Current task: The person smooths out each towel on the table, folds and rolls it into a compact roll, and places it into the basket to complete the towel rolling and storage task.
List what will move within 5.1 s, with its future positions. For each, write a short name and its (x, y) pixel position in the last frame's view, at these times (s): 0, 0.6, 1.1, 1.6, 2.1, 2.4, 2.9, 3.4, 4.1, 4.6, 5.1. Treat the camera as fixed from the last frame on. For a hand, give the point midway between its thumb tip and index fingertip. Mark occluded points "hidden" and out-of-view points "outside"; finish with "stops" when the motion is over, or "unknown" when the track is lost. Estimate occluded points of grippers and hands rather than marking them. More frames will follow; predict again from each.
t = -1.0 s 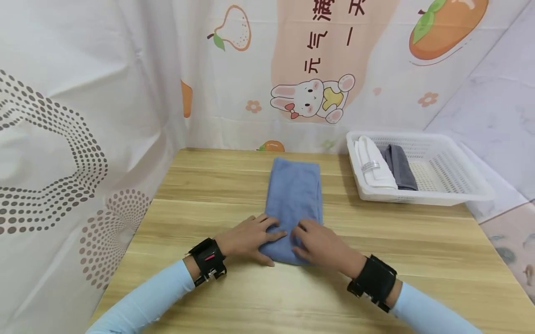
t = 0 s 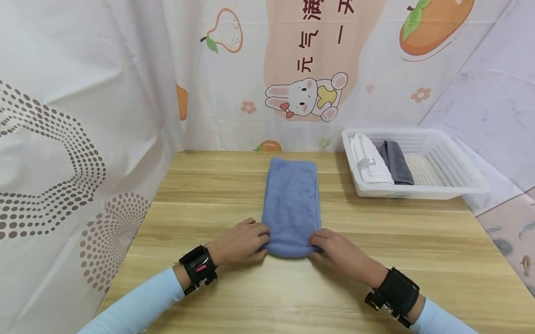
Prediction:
left hand: (272, 249) (274, 231) (281, 238) (279, 238) (277, 236) (280, 229) (277, 229) (279, 236) (278, 217) (277, 216) (278, 226)
right hand: (314, 252) (321, 240) (317, 243) (318, 246) (319, 235) (320, 232) (318, 234) (317, 232) (320, 218) (321, 213) (318, 223)

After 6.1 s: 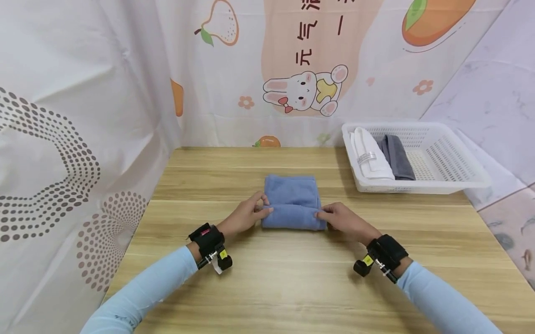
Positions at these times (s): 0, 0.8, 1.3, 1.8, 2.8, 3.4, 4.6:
blue towel: (293, 203) (290, 202) (290, 208) (292, 217) (290, 213) (289, 215) (289, 210)
left hand: (275, 211) (277, 222) (277, 222) (276, 216) (277, 221) (271, 214) (278, 213)
right hand: (324, 220) (315, 219) (315, 217) (317, 215) (317, 220) (314, 207) (312, 208)

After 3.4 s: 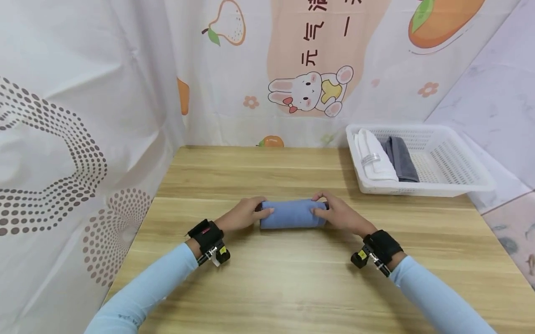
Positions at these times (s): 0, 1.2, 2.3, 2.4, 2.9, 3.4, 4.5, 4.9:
blue towel: (293, 214) (293, 209) (292, 213) (292, 213) (288, 211) (286, 209) (307, 202) (333, 188)
left hand: (275, 213) (281, 212) (287, 213) (288, 214) (287, 215) (288, 213) (275, 215) (309, 216)
right hand: (317, 207) (315, 208) (309, 218) (310, 219) (300, 211) (298, 212) (327, 205) (354, 194)

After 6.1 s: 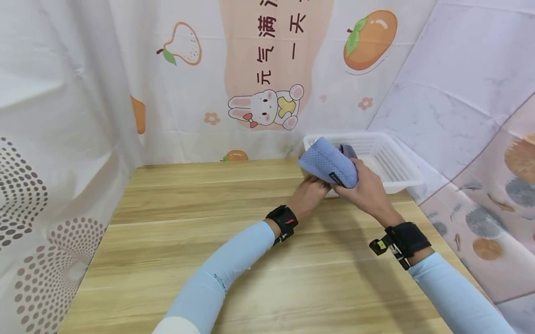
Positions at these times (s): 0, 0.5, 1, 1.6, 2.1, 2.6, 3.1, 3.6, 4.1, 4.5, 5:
blue towel: (329, 164) (328, 158) (332, 157) (336, 157) (343, 153) (349, 151) (354, 151) (357, 151) (362, 150) (365, 150) (371, 149)
right hand: (347, 173) (346, 168) (351, 167) (356, 167) (362, 163) (367, 161) (371, 162) (375, 161) (379, 160) (382, 161) (389, 160)

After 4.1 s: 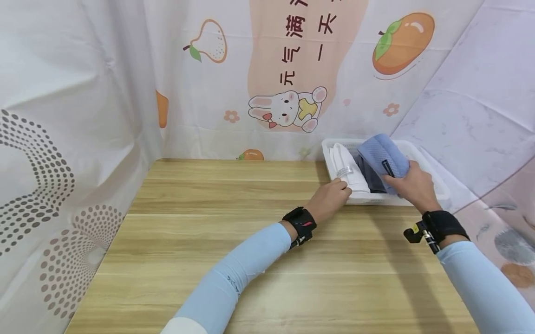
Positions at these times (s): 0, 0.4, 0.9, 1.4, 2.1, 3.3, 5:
blue towel: (385, 158) (388, 158) (394, 158) (398, 159) (397, 162) (398, 166) hidden
right hand: (403, 170) (406, 171) (413, 170) (419, 171) (416, 174) (416, 176) unknown

